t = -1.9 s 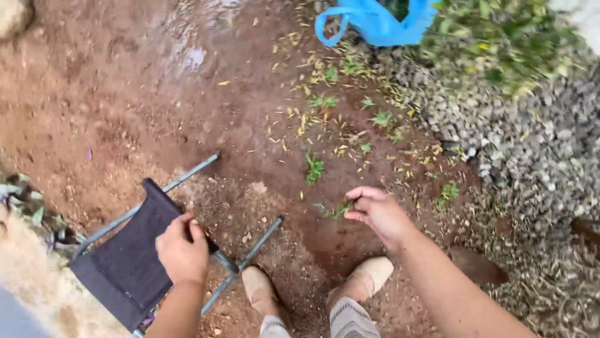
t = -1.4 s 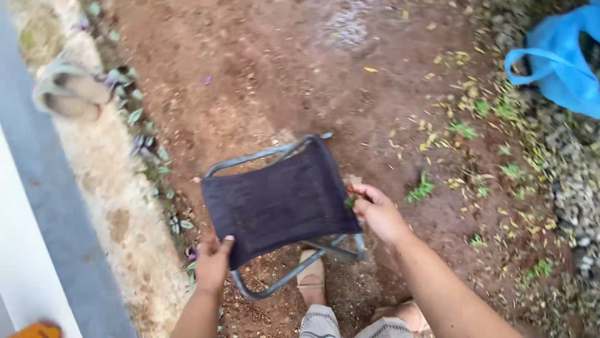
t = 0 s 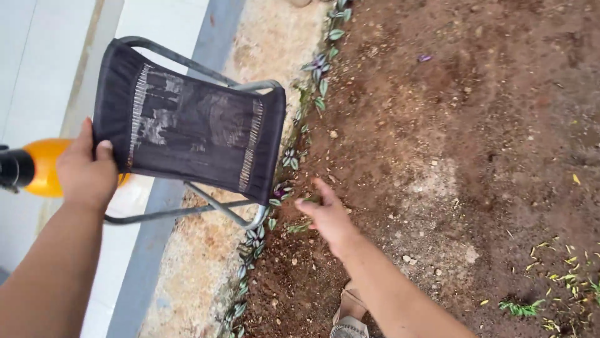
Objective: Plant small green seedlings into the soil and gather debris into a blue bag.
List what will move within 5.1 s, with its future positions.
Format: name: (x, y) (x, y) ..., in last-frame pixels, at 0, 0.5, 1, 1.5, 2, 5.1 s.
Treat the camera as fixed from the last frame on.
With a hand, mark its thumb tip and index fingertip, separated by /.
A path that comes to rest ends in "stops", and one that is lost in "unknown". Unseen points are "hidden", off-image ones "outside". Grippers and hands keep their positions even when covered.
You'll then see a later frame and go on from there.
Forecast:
dark folding stool: (190, 131) (144, 174) (144, 174) (144, 174) (144, 174) hidden
small green seedling: (304, 218) (427, 247) (447, 285) outside outside (533, 249)
left hand: (113, 144)/(89, 121) (242, 175)/(227, 149) (422, 243)/(416, 220) outside outside (525, 252)/(530, 243)
right hand: (297, 204)/(312, 179) (432, 250)/(429, 234) (469, 297)/(471, 277) outside outside outside

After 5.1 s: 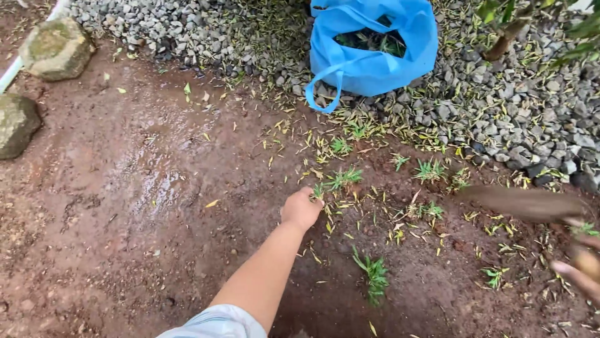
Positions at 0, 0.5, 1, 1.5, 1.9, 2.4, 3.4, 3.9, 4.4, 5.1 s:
wooden-handled trowel: (544, 207) (365, 190) (362, 183) (365, 191) (371, 191) (364, 195) (414, 222) (404, 235) (423, 253) (449, 279)
small green seedling: (318, 192) (312, 196) (311, 193) (303, 179) (305, 181) (308, 185) (325, 202) (321, 207) stops
left hand: (320, 202)/(311, 193) (311, 206)/(306, 198) (313, 199)/(307, 193) (305, 184)/(301, 181) (309, 188)/(303, 183) (309, 194)/(304, 188) (327, 211)/(321, 204) (323, 215)/(318, 207) stops
right hand: (537, 259)/(558, 237) (402, 204)/(387, 173) (387, 202)/(387, 193) (396, 207)/(393, 205) (403, 211)/(401, 192) (394, 220)/(397, 214) (432, 241)/(439, 243) (431, 261)/(429, 248) (408, 260)/(403, 259) (341, 248)/(334, 236)

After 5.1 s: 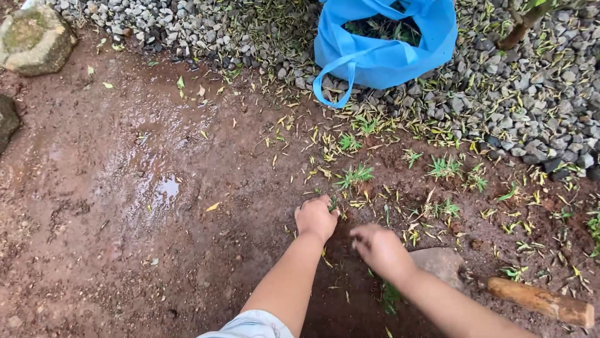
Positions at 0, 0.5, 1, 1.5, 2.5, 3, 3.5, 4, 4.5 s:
wooden-handled trowel: (473, 280) (473, 280) (473, 280) (473, 280) (473, 280) (473, 280) (473, 280) (461, 288) (476, 228)
small green seedling: (333, 205) (328, 204) (329, 204) (333, 212) hidden hidden hidden (335, 233) (335, 233)
leafy green seedling: (388, 294) (388, 294) (388, 294) (388, 294) (388, 294) (388, 294) (388, 294) (404, 312) (401, 293)
left hand: (335, 213)/(327, 207) (333, 213)/(327, 208) (333, 209)/(329, 198) (323, 203)/(325, 190) (342, 209)/(358, 193) (339, 208)/(356, 187) (340, 203)/(354, 185) (381, 283)/(367, 266) (363, 266)/(354, 255)
right hand: (356, 249)/(349, 236) (352, 218)/(347, 209) (353, 235)/(345, 210) (359, 240)/(348, 216) (379, 219)/(366, 191) (380, 218)/(365, 194) (383, 212)/(366, 188) (504, 325)/(495, 308) (523, 254)/(513, 239)

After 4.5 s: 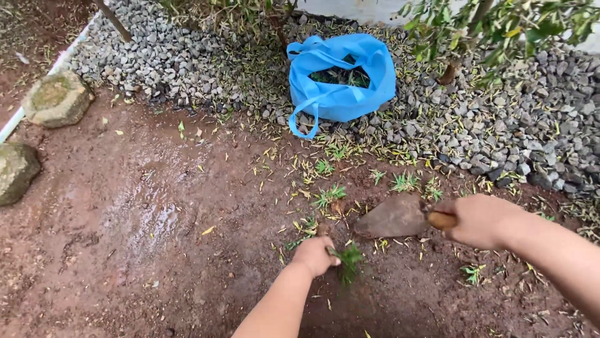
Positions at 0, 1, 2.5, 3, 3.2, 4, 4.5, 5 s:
wooden-handled trowel: (417, 218) (405, 220) (422, 241) (421, 245) (409, 228) (400, 225) (396, 214) (400, 213)
leafy green seedling: (349, 260) (335, 237) (334, 222) (337, 222) (336, 223) (329, 219) (329, 216) (331, 213)
left hand: (339, 265)/(331, 257) (336, 238)/(324, 237) (334, 235)/(326, 227) (335, 232)/(325, 225) (332, 232)/(323, 227) (326, 227)/(318, 224) (327, 227)/(317, 224) (330, 225)/(322, 220)
right hand: (442, 228)/(441, 221) (423, 225)/(435, 228) (430, 242)/(439, 250) (442, 255)/(438, 246) (434, 240)/(437, 241) (440, 243)/(437, 233) (433, 237)/(428, 228) (438, 240)/(429, 221)

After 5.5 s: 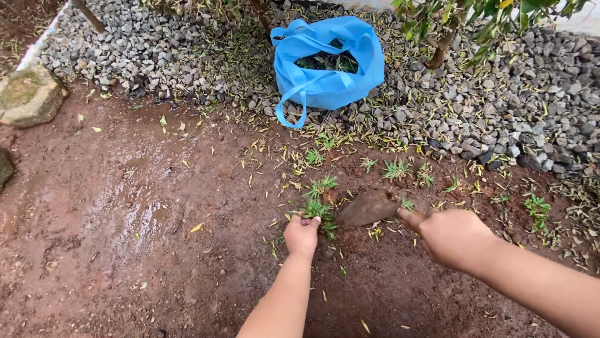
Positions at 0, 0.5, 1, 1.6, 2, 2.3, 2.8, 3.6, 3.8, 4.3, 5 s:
wooden-handled trowel: (384, 207) (383, 206) (391, 221) (386, 304) stops
leafy green seedling: (319, 211) (315, 206) (312, 208) (324, 207) (311, 205) (302, 197) (292, 202) (277, 204) (277, 202) (277, 202) (305, 200)
left hand: (317, 219)/(305, 216) (313, 214)/(306, 218) (312, 213)/(309, 216) (324, 213)/(322, 214) (314, 213)/(311, 211) (304, 205)/(303, 201) (295, 208)/(294, 208) (280, 208)/(277, 207) (279, 208)/(277, 208) (281, 210)/(279, 210) (307, 209)/(304, 209)
right hand: (429, 234)/(402, 209) (426, 230)/(397, 204) (436, 243)/(414, 216) (366, 240)/(359, 228) (337, 240)/(333, 231) (339, 248)/(336, 239) (352, 233)/(348, 225) (327, 241)/(312, 223) (327, 238)/(310, 218) (333, 240)/(318, 220) (353, 240)/(349, 229)

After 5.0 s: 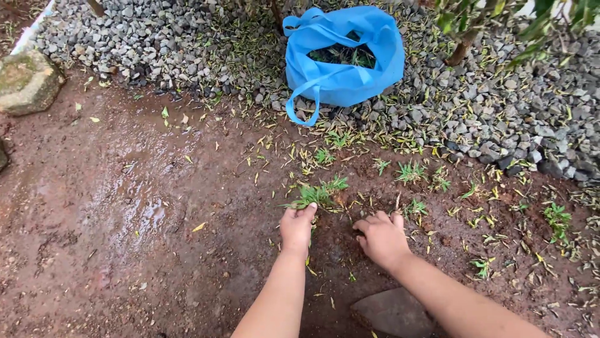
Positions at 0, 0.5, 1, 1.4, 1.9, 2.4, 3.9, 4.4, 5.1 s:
leafy green seedling: (312, 196) (330, 220) (336, 227) (340, 229) (353, 242) (363, 240) (355, 222) stops
left hand: (314, 206)/(311, 205) (330, 229)/(321, 227) (328, 221)/(316, 206) (340, 232)/(341, 221) (356, 247)/(355, 236) (349, 240)/(349, 238) (344, 219)/(338, 226) (344, 231)/(343, 228) (339, 244)/(344, 233)
right hand: (362, 240)/(358, 228) (370, 238)/(365, 230) (379, 238)/(373, 228) (374, 256)/(369, 245) (377, 253)/(372, 248) (389, 244)/(382, 244) (359, 236)/(356, 228) (366, 246)/(355, 228) (361, 257)/(351, 229)

